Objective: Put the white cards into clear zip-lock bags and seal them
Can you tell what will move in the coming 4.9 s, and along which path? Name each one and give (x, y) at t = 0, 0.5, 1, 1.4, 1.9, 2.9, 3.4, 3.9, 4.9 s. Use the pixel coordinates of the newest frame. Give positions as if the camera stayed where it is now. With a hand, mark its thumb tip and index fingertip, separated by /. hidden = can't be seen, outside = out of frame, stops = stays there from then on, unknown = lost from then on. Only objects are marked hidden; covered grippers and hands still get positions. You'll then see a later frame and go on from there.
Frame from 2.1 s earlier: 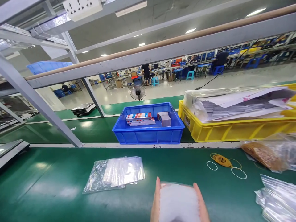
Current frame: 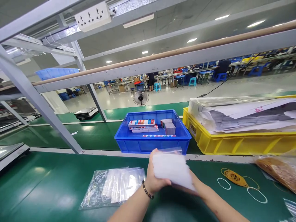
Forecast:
thick stack of bagged white cards: (173, 171) (164, 154) (163, 156) (161, 153) (161, 154) stops
left hand: (168, 183)/(157, 150) (157, 153)/(153, 143) (166, 174)/(167, 172) (159, 158)/(154, 153) (165, 171)/(163, 168) (170, 176)/(169, 171) stops
right hand: (173, 173)/(170, 160) (166, 165)/(164, 150) (167, 169)/(170, 151) (163, 164)/(172, 151) unknown

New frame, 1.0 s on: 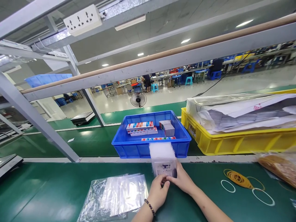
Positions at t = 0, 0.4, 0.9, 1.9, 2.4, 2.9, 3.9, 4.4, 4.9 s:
left hand: (167, 181)/(169, 178) (159, 163)/(153, 157) (167, 178)/(164, 174) (172, 182)/(171, 177) stops
right hand: (168, 174)/(170, 155) (164, 169)/(172, 154) unknown

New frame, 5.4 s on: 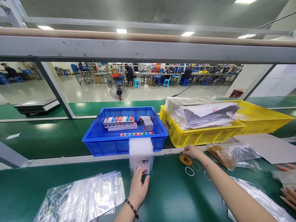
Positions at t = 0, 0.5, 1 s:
right hand: (181, 153)/(181, 151) (181, 156)/(177, 155) (151, 171)/(147, 171)

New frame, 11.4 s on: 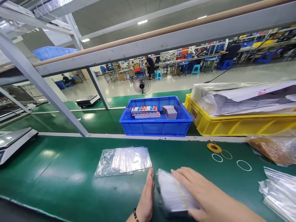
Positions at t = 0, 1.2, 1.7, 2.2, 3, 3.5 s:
thick stack of bagged white cards: (176, 193) (176, 193) (178, 201) (178, 197) (177, 192) (178, 198)
yellow rubber band: (181, 195) (175, 192) (176, 201) (175, 196) (175, 192) (177, 198)
left hand: (150, 177)/(154, 168) (174, 177)/(161, 158) (167, 219)/(146, 171) (160, 196)/(159, 200) (161, 197)/(152, 169) (155, 196)/(151, 167)
right hand: (200, 208)/(171, 174) (171, 172)/(175, 184) outside/(197, 194) (199, 215)/outside (199, 211)/(192, 176) (206, 203)/(187, 171)

